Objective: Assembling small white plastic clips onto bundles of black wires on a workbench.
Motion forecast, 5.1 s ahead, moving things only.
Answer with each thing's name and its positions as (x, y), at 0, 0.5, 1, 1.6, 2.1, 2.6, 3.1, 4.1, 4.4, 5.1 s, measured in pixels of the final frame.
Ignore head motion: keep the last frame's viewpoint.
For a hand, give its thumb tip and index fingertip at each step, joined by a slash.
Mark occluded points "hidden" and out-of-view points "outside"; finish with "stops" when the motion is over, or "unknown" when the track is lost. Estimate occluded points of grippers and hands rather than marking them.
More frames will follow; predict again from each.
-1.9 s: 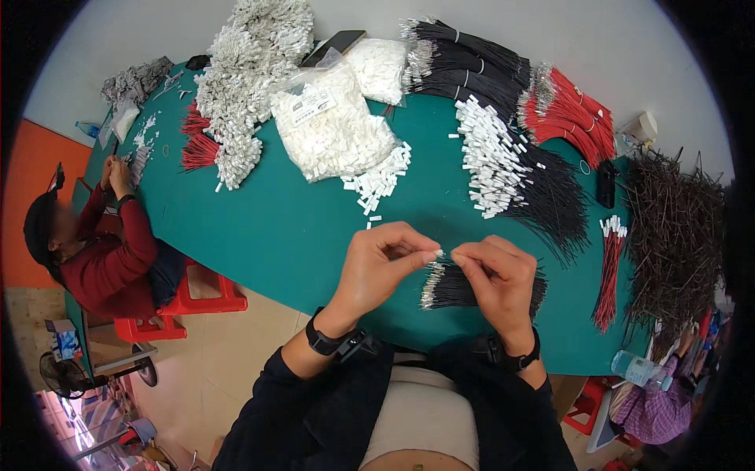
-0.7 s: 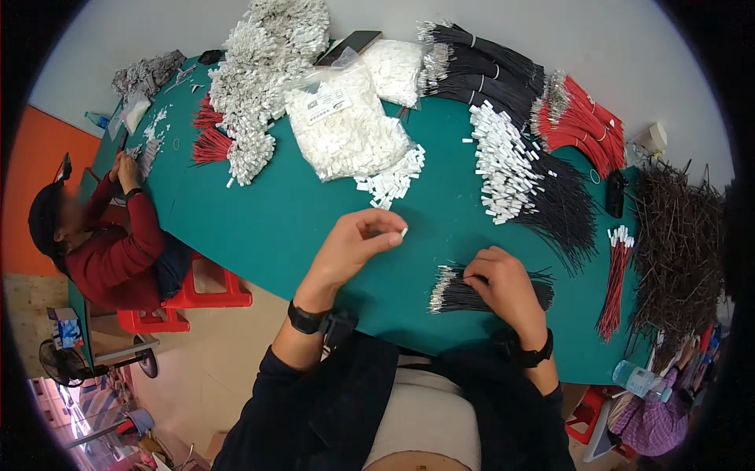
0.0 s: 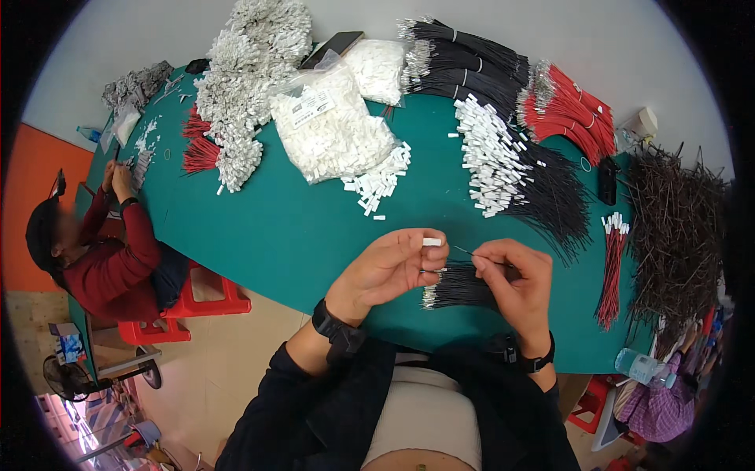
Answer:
small white plastic clip: (432, 241) (436, 245) (438, 245) (443, 256) (445, 261) (460, 239) hidden hidden hidden hidden
black wire with metal terminal: (484, 258) (481, 257) (475, 255) (471, 262) (469, 266) (488, 241) hidden hidden hidden hidden
small white plastic clip: (380, 218) (380, 218) (380, 218) (380, 218) (380, 218) (383, 219) (385, 221) (431, 230) (429, 229) (430, 236)
black wire with metal terminal: hidden hidden hidden hidden hidden hidden hidden (475, 268) (482, 260) (484, 254)
left hand: (417, 230)/(443, 243) (419, 235)/(446, 247) (429, 239)/(442, 245) (437, 256)/(440, 256) (439, 261)/(438, 262) (396, 236)/(393, 231) (383, 222)/(383, 214) (426, 224)/(430, 221) (424, 225)/(426, 222) (429, 238)/(431, 226)
right hand: (477, 260)/(477, 259) (473, 258)/(476, 250) (468, 258)/(470, 250) (462, 262)/(463, 257) (457, 264)/(455, 259) (494, 238)/(494, 229) (461, 272)/(463, 269) (469, 269)/(468, 263) (476, 260)/(474, 252) (473, 253)/(476, 245)

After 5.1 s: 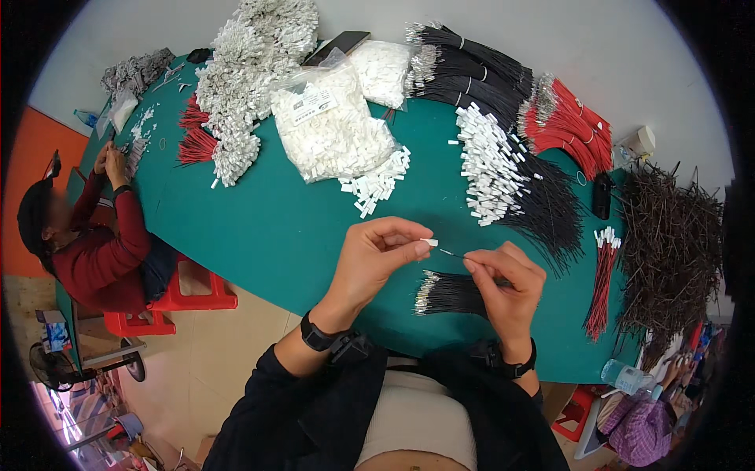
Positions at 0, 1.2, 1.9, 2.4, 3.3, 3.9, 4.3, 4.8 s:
small white plastic clip: (429, 243) (434, 256) (452, 251) hidden hidden hidden hidden hidden
left hand: (425, 244)/(427, 232) (426, 261)/(429, 251) (403, 244)/(403, 234) (358, 211)/(354, 205) (426, 248)/(429, 238) (426, 255)/(430, 244) stops
right hand: (468, 261)/(472, 253) (461, 264)/(462, 258) (480, 254)/(480, 241) (452, 286)/(454, 279) (466, 262)/(468, 256) (466, 264)/(468, 258) stops

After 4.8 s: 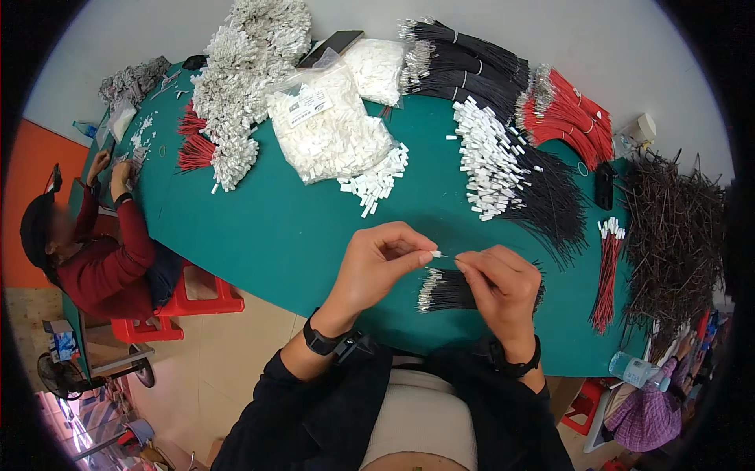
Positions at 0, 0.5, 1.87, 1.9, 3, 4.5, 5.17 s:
black wire with metal terminal: (471, 261) (475, 263) (460, 274) (459, 275) hidden hidden hidden
small white plastic clip: hidden hidden hidden hidden (418, 235) (432, 254) (432, 256)
left hand: (425, 257)/(429, 247) (423, 255)/(424, 246) (428, 266)/(429, 260) (428, 268)/(429, 262) (410, 239)/(408, 229) (424, 257)/(427, 248) (423, 260)/(426, 251)
right hand: (465, 264)/(466, 258) (469, 263)/(470, 261) (453, 270)/(452, 266) (452, 272)/(451, 268) (456, 276)/(458, 270) (464, 266)/(468, 261) (461, 267)/(465, 262)

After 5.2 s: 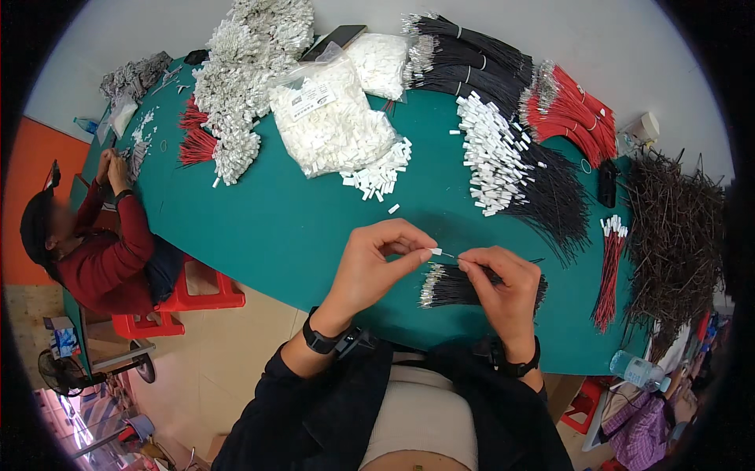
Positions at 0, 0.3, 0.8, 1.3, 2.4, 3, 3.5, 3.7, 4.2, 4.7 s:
small white plastic clip: (394, 208) (394, 208) (394, 208) (394, 208) (422, 223) (436, 240) (435, 242) (435, 240) (436, 244) (439, 250)
left hand: (426, 255)/(429, 245) (428, 258)/(432, 248) (432, 263)/(436, 255) (432, 261)/(435, 255) (418, 224)/(423, 222) (430, 241)/(437, 230) (429, 246)/(435, 234) (428, 245)/(435, 233) (430, 251)/(434, 236) (434, 255)/(438, 244)

